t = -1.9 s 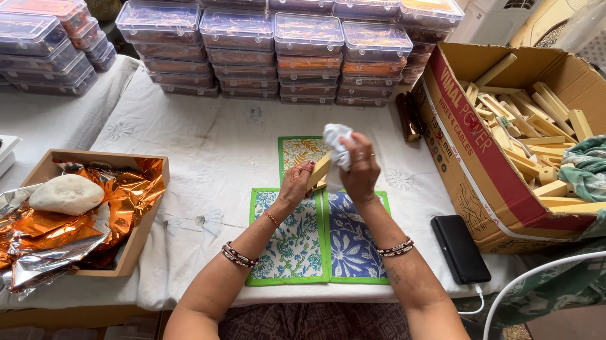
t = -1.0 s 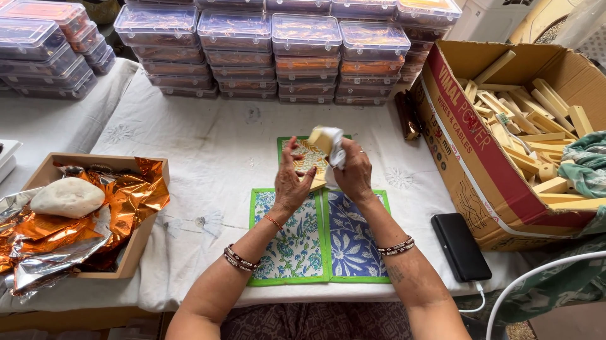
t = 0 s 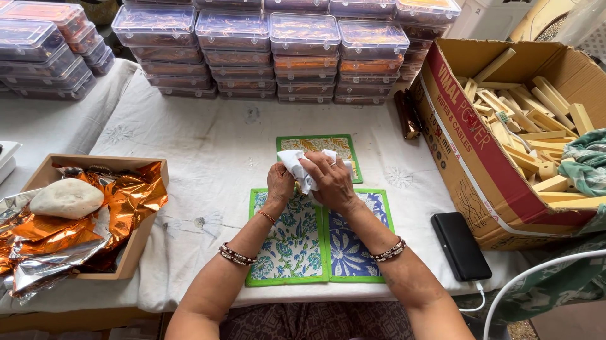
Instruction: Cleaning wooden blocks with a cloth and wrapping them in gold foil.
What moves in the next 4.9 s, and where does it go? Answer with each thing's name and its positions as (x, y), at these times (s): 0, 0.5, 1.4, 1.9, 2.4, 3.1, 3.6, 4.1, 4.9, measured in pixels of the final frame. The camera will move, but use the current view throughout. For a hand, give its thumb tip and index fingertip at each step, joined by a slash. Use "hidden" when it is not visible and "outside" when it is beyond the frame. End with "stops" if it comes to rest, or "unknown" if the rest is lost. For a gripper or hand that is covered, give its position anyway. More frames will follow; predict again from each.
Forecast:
white cloth: (297, 167) (356, 142) (301, 164) (313, 153) (353, 138) (326, 156) (315, 164) (330, 149) (353, 136)
pale wooden block: (316, 155) (323, 147) (322, 145) (316, 151) (326, 161) (308, 148) (294, 167) (309, 164) (329, 173)
left hand: (296, 159)/(299, 167) (297, 153)/(298, 147) (306, 175)/(304, 174) (297, 156)/(308, 170) (309, 163)/(318, 174) (319, 170)/(306, 146) (302, 164)/(300, 155) (296, 158)/(289, 143) (327, 176)/(332, 176)
right hand: (307, 171)/(307, 155) (355, 143)/(357, 137) (307, 172)/(309, 160) (320, 159)/(323, 150) (355, 143)/(359, 132) (319, 170)/(322, 148) (322, 166)/(318, 151) (335, 152)/(334, 143) (358, 141)/(352, 139)

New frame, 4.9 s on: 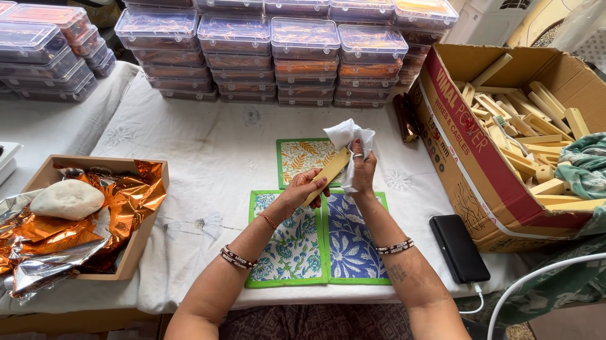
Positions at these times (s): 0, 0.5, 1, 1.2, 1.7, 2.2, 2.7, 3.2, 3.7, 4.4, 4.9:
white cloth: (351, 138) (303, 164) (300, 164) (307, 162) (298, 169) (347, 144) (319, 157) (316, 161) (305, 166) (354, 141) (303, 169)
pale wooden block: (328, 174) (321, 146) (318, 146) (323, 148) (311, 142) (321, 163) (316, 170) (286, 145) (279, 151) (316, 162) (330, 148)
left hand: (326, 177)/(331, 177) (288, 157)/(306, 176) (292, 165)/(298, 168) (297, 163)/(299, 155) (295, 160)/(302, 157) (316, 167)/(318, 159) (311, 166)/(317, 165) (293, 155)/(284, 145) (292, 159)/(285, 142) (308, 166)/(307, 162) (298, 162)/(307, 169)
right hand: (357, 143)/(350, 141) (308, 172)/(310, 157) (310, 172)/(305, 160) (314, 170)/(310, 158) (300, 180)/(305, 164) (352, 151)/(351, 137) (321, 161)/(325, 147) (314, 161)/(316, 153) (292, 185)/(307, 153) (348, 145)/(352, 139) (315, 161)/(319, 151)

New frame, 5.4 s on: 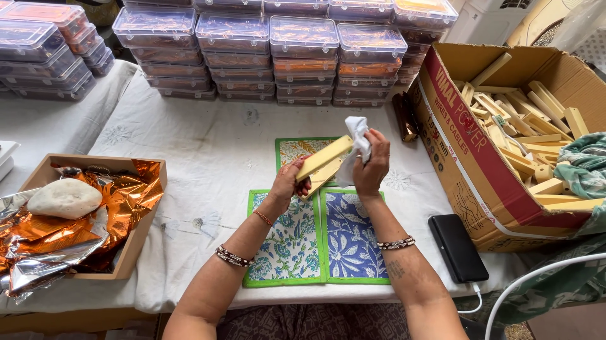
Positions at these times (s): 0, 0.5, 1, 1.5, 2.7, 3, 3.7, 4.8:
white cloth: (357, 138) (341, 145) (362, 155) (378, 163) stops
pale wooden block: (324, 157) (315, 160) (329, 181) (324, 182) (307, 169) (308, 168) (314, 168) (319, 168)
pale wooden block: (325, 174) (325, 174) (325, 174) (330, 173) (307, 176) (308, 175) (317, 174) (321, 172)
left hand: (298, 158)/(313, 159) (296, 158)/(309, 163) (312, 173)/(306, 178) (315, 190)/(313, 175) (277, 150)/(280, 151) (303, 168)/(294, 158) (300, 182)/(299, 148) (300, 158)/(297, 144)
right hand: (361, 143)/(365, 133) (349, 147)/(348, 139) (364, 163)/(373, 147) (330, 162)/(335, 154) (321, 178)/(319, 159) (317, 179)/(317, 160) (335, 152)/(332, 140) (339, 149)/(331, 139)

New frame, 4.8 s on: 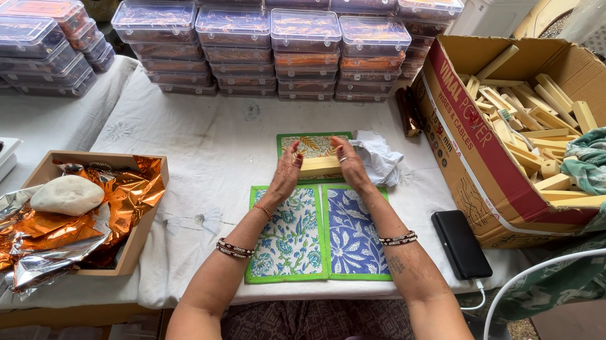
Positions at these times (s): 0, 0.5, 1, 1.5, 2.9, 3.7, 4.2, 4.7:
pale wooden block: (319, 164) (316, 161) (316, 160) (312, 165) (304, 167) (304, 168) (306, 166) (309, 161)
pale wooden block: (319, 172) (316, 168) (316, 166) (312, 161) (303, 160) (303, 160) (305, 160) (309, 154)
gold and silver foil sheet: (139, 185) (139, 185) (139, 185) (139, 185) (122, 183) (90, 180) (102, 164) (253, 137)
left hand: (300, 155)/(297, 141) (307, 171)/(307, 153) (306, 168)/(308, 149) (304, 173)/(306, 155) (110, 184)/(112, 189) (74, 181)/(85, 187) (73, 175)/(90, 182) (285, 153)/(289, 150)
right hand: (339, 145)/(332, 136) (324, 168)/(320, 153) (324, 167)/(320, 150) (323, 171)/(317, 156) (321, 169)/(318, 154) (321, 169)/(319, 154) (321, 169)/(320, 154) (324, 166)/(324, 151)

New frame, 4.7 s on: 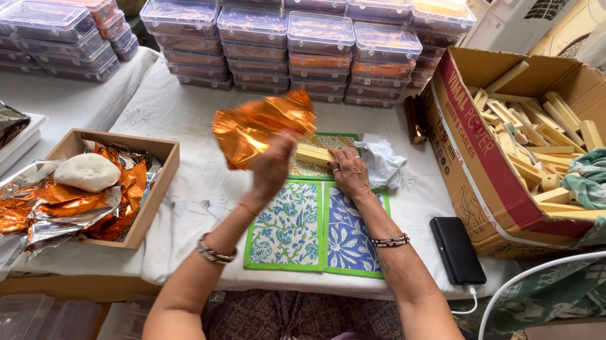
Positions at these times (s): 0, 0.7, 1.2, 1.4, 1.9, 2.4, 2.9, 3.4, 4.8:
pale wooden block: (314, 157) (334, 142) (350, 131) (360, 138) (364, 147) stops
pale wooden block: (315, 150) (338, 138) (355, 129) (365, 135) (369, 143) stops
gold and silver foil sheet: (262, 127) (314, 140) (330, 152) (326, 153) (314, 151) (311, 155) (311, 155) (314, 158) (325, 146)
left hand: (292, 144)/(296, 141) (325, 175)/(326, 165) (326, 175)/(325, 169) (322, 182)/(320, 169) (324, 183)/(322, 176) (292, 158)/(280, 145) (298, 159)/(287, 145) (299, 161)/(284, 146) (282, 141)/(296, 139)
right hand: (329, 162)/(330, 148) (340, 158)/(345, 147) (368, 148)/(368, 140) (377, 149)/(375, 142) (325, 167)/(327, 153) (325, 171)/(328, 158) (328, 169)/(331, 159) (352, 165)/(352, 155) (324, 161)/(330, 145)

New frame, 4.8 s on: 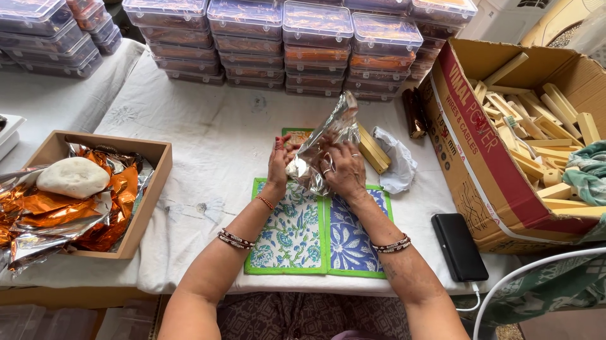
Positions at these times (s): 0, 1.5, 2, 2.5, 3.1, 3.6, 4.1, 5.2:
gold and silver foil sheet: (325, 144) (304, 152) (305, 159) (304, 156) (302, 159) (305, 160) (305, 161) (305, 165)
left hand: (280, 139)/(295, 137) (334, 187)/(331, 172) (318, 171)/(309, 150) (333, 197)/(326, 189) (325, 179)/(321, 165) (325, 187)/(320, 182) (325, 190)/(321, 182) (330, 193)/(329, 189)
right hand: (324, 159)/(330, 143) (324, 182)/(319, 157) (352, 150)/(352, 141) (329, 165)/(329, 151) (325, 170)/(324, 156) (330, 162)/(332, 155) (331, 160)/(334, 150) (324, 165)/(324, 154)

